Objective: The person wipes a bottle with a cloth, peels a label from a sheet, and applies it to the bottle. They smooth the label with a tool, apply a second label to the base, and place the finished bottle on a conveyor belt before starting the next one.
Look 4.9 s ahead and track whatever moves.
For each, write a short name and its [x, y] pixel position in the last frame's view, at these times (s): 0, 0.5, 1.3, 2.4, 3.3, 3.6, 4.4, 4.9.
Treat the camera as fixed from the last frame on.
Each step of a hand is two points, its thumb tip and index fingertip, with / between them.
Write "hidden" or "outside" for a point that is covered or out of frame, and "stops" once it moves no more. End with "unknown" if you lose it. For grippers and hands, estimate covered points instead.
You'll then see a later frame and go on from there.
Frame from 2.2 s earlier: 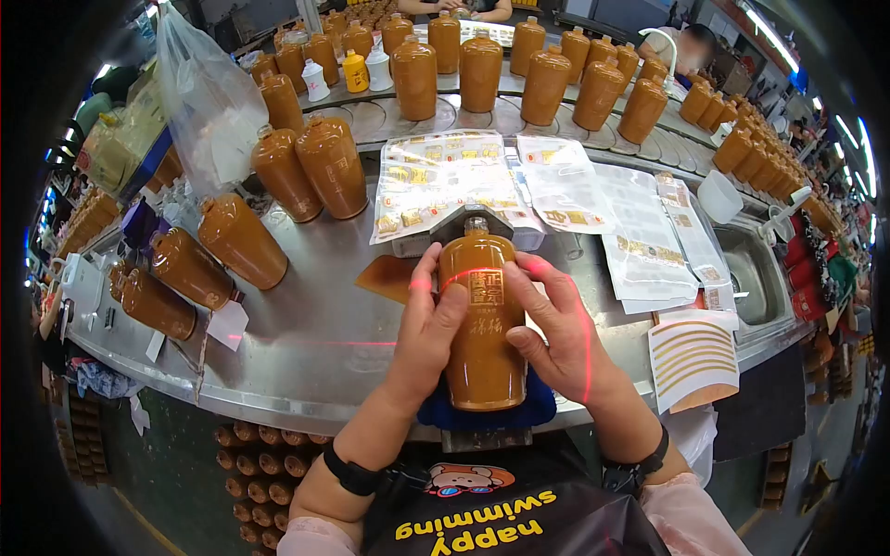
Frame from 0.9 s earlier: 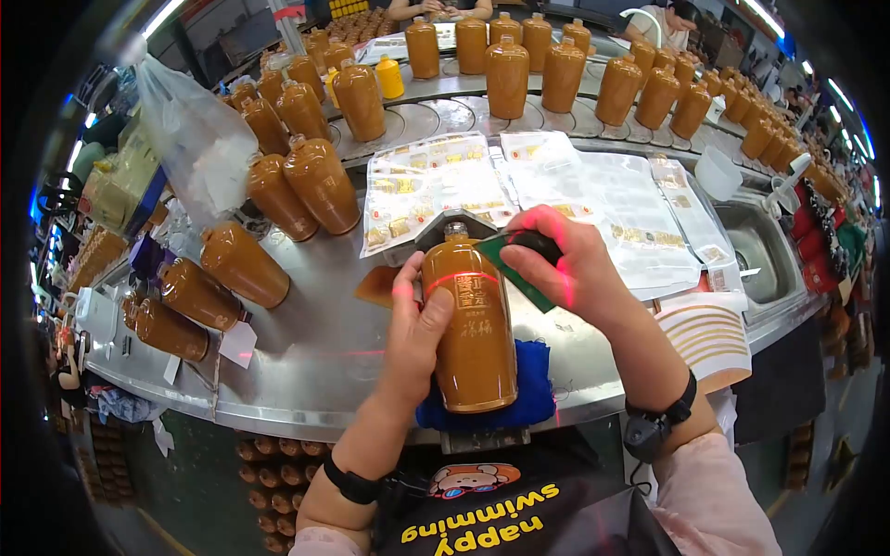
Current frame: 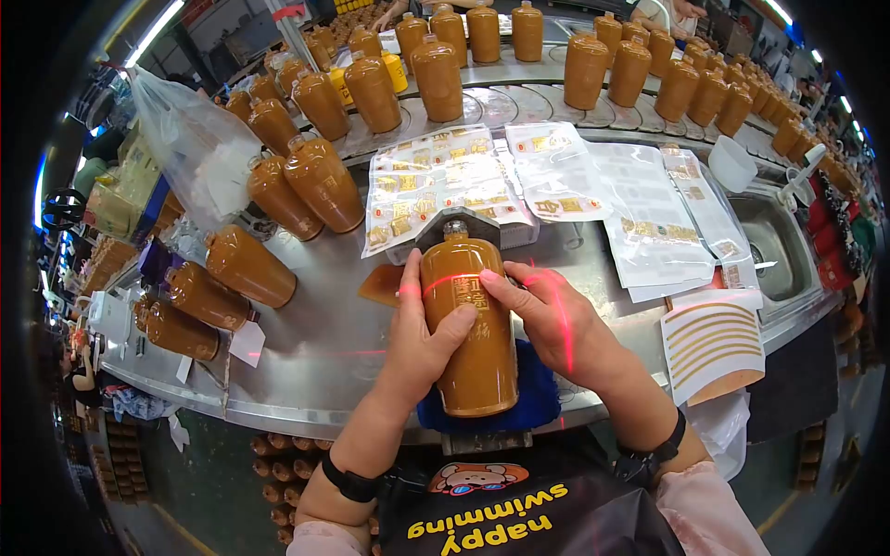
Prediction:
brown ceramic bottle with square gold emblem: [469, 324] [469, 323] [469, 323] [393, 331] [293, 238] stops
brown ceramic bottle: [252, 268] [252, 268] [252, 268] [252, 268] [248, 271] [216, 328] [496, 302] [493, 324]
green squeegee card: [512, 282] [518, 290] [475, 352] [568, 305] [530, 302] [468, 311] hidden hidden
left hand: [470, 307]/[418, 254] [481, 322]/[416, 250] [427, 337]/[413, 289] [282, 287]/[299, 269] [210, 237]/[205, 238] [149, 305]/[160, 292] [415, 261]/[440, 235] [445, 263]/[470, 262]
right hand: [530, 313]/[487, 273] [533, 319]/[492, 278] [484, 358]/[471, 342] [560, 289]/[564, 270] [522, 286]/[528, 271] [475, 300]/[434, 262] [520, 380]/[523, 309] [512, 416]/[523, 332]

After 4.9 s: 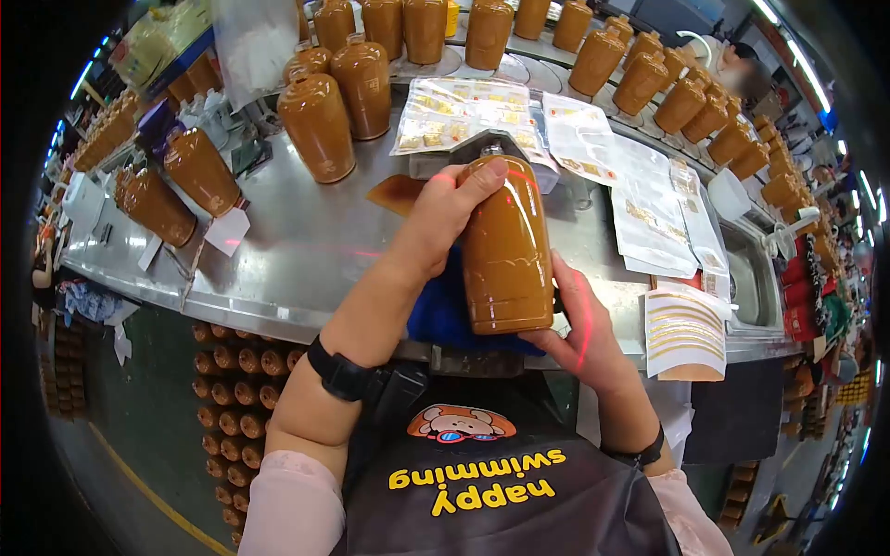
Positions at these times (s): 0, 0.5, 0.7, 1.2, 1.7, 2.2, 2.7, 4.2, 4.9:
brown ceramic bottle: [506, 247] [499, 243] [497, 236] [481, 243] [476, 255] [480, 250] [486, 251] [490, 241] hidden
gold character label with red logo: [587, 168] [587, 168] [587, 168] [587, 168] [583, 168] [599, 141] [535, 112] [512, 209] [514, 199]
left hand: [500, 163]/[507, 179] [501, 161]/[487, 164] [507, 186]/[461, 143] [475, 312]/[495, 254] [483, 316]/[488, 256] [477, 316]/[485, 257] [488, 315]/[451, 216] [510, 231]/[463, 166] unknown
right hand: [518, 333]/[549, 248] [512, 328]/[547, 246] [513, 325]/[533, 247] [601, 133]/[579, 119] [601, 172]/[618, 186] [615, 137]/[622, 139] [545, 99]/[548, 95] [513, 176]/[524, 168] [513, 169]/[531, 161]

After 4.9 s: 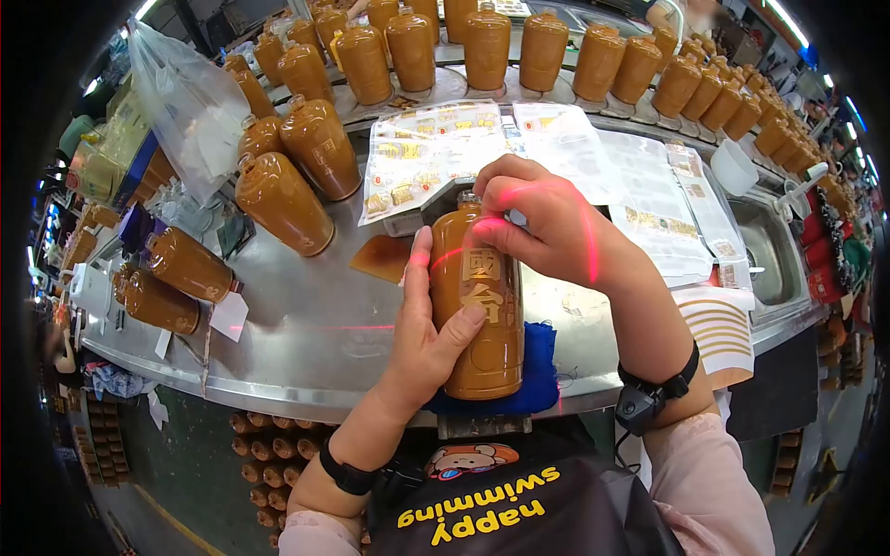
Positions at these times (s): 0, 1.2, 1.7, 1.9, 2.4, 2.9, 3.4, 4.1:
right hand: [479, 234]/[499, 218] [520, 209]/[514, 186] [511, 314]/[518, 228] [510, 303]/[518, 228] [507, 313]/[514, 227] [511, 303]/[515, 228] [517, 293]/[515, 235] [511, 302]/[518, 232]

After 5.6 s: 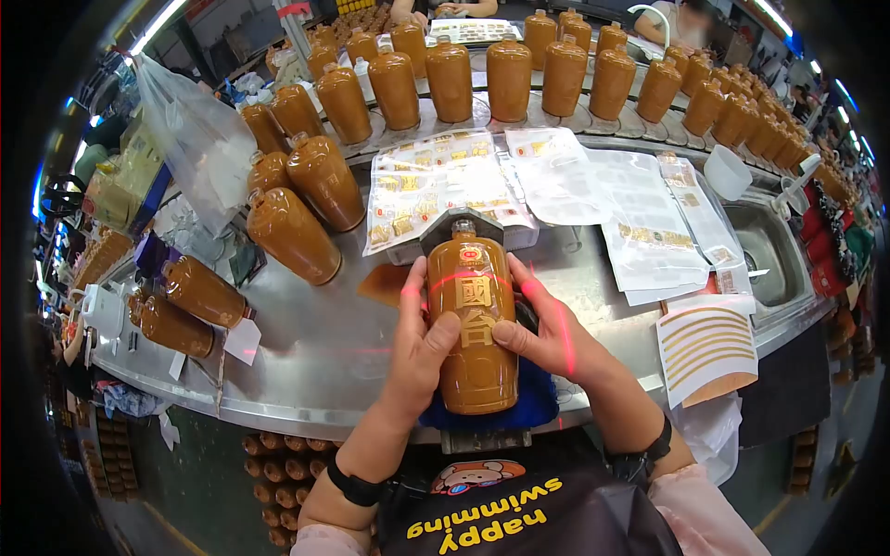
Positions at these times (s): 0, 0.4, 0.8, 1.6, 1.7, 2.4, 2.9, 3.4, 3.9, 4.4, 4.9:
left hand: [455, 313]/[426, 261] [455, 267]/[442, 241] [454, 242]/[448, 240] [453, 250]/[448, 238] [454, 248]/[447, 240] [438, 234]/[451, 215] [453, 246]/[452, 218] [452, 268]/[454, 240] [444, 253]/[447, 240] [444, 254]/[441, 232] [457, 258]/[450, 242]

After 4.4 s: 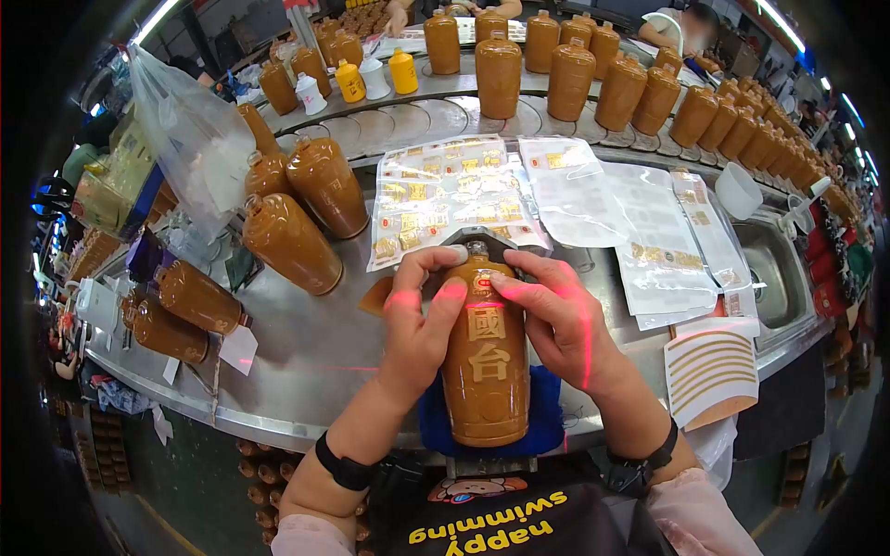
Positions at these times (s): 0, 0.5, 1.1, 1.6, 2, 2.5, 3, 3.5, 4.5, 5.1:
green squeegee card: hidden hidden hidden [544, 259] [532, 244] [540, 295] [540, 295] [544, 264] [546, 297] [548, 292]
left hand: [460, 283]/[456, 256] [471, 284]/[464, 265] [468, 283]/[465, 264] [480, 298]/[464, 262] [477, 295]/[458, 258] [461, 283]/[475, 253] [476, 277]/[481, 261] [460, 269]/[471, 257] [476, 276]/[469, 262] [477, 281]/[468, 257]
right hand: [527, 313]/[497, 279] [533, 315]/[505, 277] [526, 316]/[496, 279] [544, 275]/[538, 235] [524, 240]/[523, 219] [536, 273]/[531, 265] [537, 274]/[534, 261] [541, 282]/[543, 239] [537, 269]/[525, 258] [533, 267]/[517, 253]

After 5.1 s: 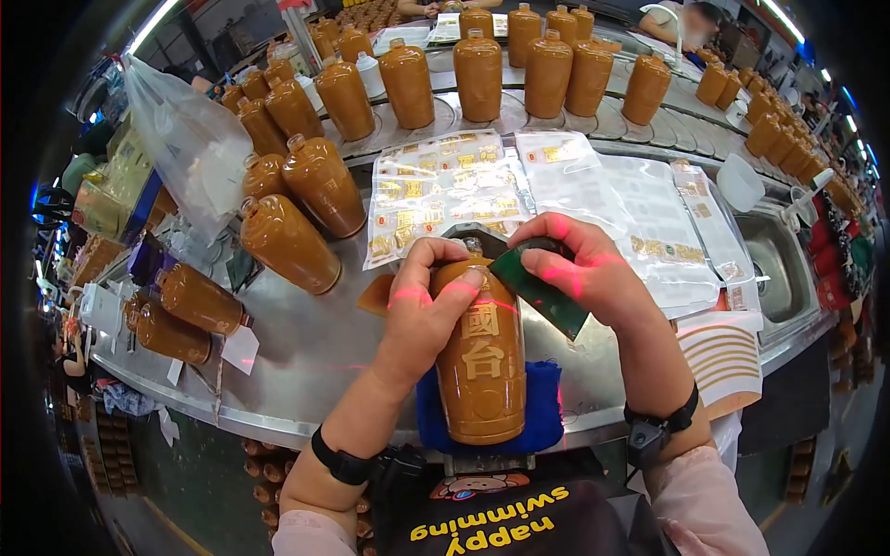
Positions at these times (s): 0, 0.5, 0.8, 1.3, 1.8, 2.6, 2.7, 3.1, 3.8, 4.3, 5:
green squeegee card: [541, 288] [546, 274] [547, 272] [547, 268] [548, 265] [464, 335] [479, 332] [528, 323] [534, 272] [491, 478] hidden
gold character label with red logo: [481, 327] [480, 327] [479, 326] [480, 324] [484, 327] [475, 307] [477, 326] [479, 331] [480, 328] stops
left hand: [470, 277]/[461, 254] [462, 273]/[462, 256] [465, 277]/[462, 257] [449, 270]/[455, 259] [480, 308]/[488, 274] [438, 356]/[435, 315] [428, 356]/[422, 319] [464, 354]/[460, 281] [512, 451]/[496, 377] [493, 426]/[427, 354] [502, 461]/[501, 388]
right hand: [525, 263]/[510, 249] [550, 264]/[531, 232] [524, 310]/[491, 279] [526, 309]/[496, 281] [546, 287]/[549, 241] [486, 357]/[475, 342] [498, 417]/[484, 402] [519, 305]/[517, 294] [525, 286]/[535, 262] [503, 466]/[483, 457] [687, 263]/[666, 245]

